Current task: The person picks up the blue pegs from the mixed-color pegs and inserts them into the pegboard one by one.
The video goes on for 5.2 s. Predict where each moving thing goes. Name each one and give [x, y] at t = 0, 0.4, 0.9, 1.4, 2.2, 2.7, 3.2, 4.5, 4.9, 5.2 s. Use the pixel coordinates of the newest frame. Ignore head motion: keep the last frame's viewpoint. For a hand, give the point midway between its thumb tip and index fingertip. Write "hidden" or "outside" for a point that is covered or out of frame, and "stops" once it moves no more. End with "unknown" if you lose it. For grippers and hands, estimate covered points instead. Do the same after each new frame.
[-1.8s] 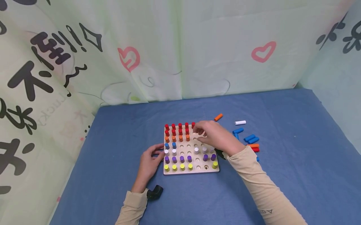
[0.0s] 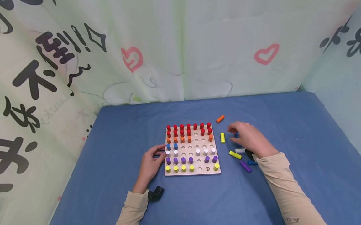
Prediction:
blue peg: [237, 137] [237, 137] [237, 137] [237, 137] [237, 138] [235, 138] [233, 135] [225, 132] [222, 132] [220, 132]
right hand: [232, 136] [235, 137] [237, 138] [238, 139] [237, 139] [238, 139] [236, 137] [228, 134] [224, 133] [222, 134]

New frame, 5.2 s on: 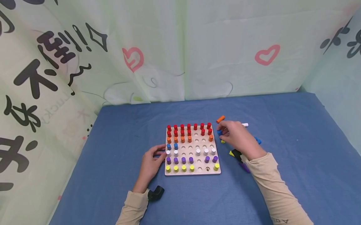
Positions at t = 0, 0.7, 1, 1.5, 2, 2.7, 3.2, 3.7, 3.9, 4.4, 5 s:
blue peg: [220, 133] [214, 133] [211, 134] [206, 135] [202, 136] [194, 138] [190, 140] [186, 142] [186, 142] [184, 144] [184, 145]
right hand: [222, 134] [217, 134] [213, 136] [210, 136] [205, 137] [197, 140] [193, 142] [189, 144] [189, 144] stops

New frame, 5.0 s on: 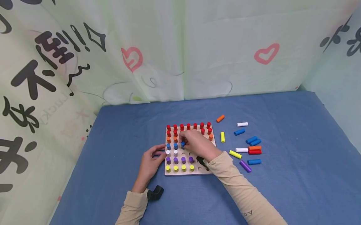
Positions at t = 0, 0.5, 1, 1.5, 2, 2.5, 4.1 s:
right hand: [187, 145] [187, 145] [186, 146] [186, 146] [188, 145] [191, 144] [216, 138]

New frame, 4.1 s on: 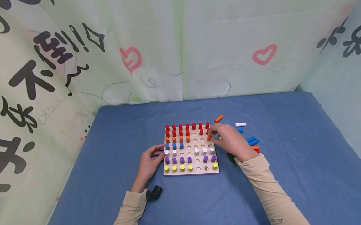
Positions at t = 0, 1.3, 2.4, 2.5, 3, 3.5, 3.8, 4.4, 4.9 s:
blue peg: [240, 131] hidden [237, 132] [237, 132] [237, 132] [236, 132] [234, 132] [230, 130] [226, 129]
right hand: [215, 138] [229, 136] [237, 134] [237, 135] [237, 133] [236, 133] [236, 133] [231, 131] [228, 130]

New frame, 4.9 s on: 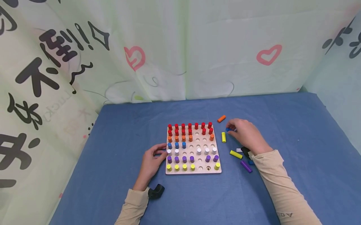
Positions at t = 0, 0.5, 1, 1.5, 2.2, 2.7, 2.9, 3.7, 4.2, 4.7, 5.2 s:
blue peg: [228, 129] [224, 129] [220, 130] [216, 130] [210, 131] [205, 133] [203, 134] [195, 138] [192, 139] [191, 141] [190, 142]
right hand: [231, 130] [227, 130] [222, 131] [219, 131] [213, 132] [207, 134] [205, 135] [198, 139] [195, 141] [194, 143] [194, 144]

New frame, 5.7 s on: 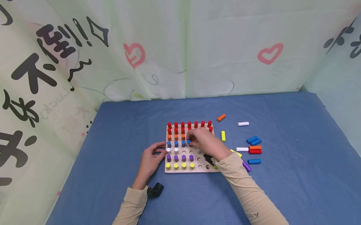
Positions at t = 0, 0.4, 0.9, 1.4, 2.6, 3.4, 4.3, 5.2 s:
right hand: [192, 143] [192, 143] [194, 143] [197, 142] [213, 137] [228, 136] [240, 138] [250, 139]

